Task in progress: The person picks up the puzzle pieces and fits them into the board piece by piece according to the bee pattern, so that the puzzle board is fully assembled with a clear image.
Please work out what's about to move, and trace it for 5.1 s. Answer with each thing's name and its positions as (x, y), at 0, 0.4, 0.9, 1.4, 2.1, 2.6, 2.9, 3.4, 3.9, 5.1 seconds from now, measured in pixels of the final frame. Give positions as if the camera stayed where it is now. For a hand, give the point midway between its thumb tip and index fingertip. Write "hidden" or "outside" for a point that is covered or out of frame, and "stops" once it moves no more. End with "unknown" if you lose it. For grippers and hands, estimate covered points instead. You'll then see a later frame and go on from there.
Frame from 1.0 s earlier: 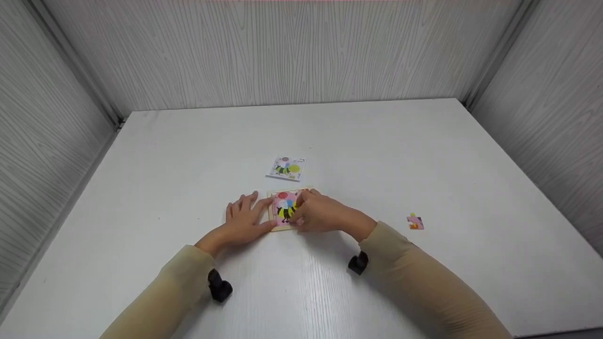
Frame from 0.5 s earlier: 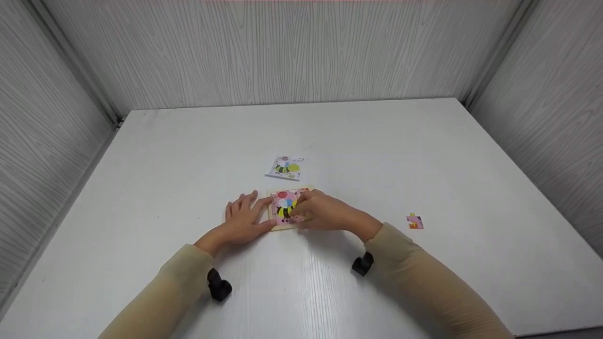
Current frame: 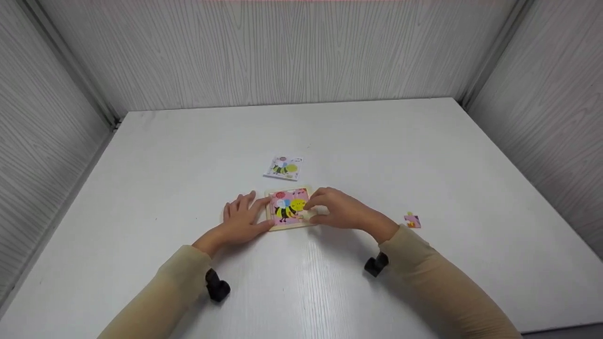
pink and orange puzzle piece: (412, 220) (412, 220) hidden hidden (412, 220) (412, 220) (412, 221) (397, 214) (368, 211) (311, 216)
right hand: (303, 213) (320, 209) (345, 205) (377, 205) (409, 214) (412, 219) (412, 219) (398, 211) (369, 208) (312, 213)

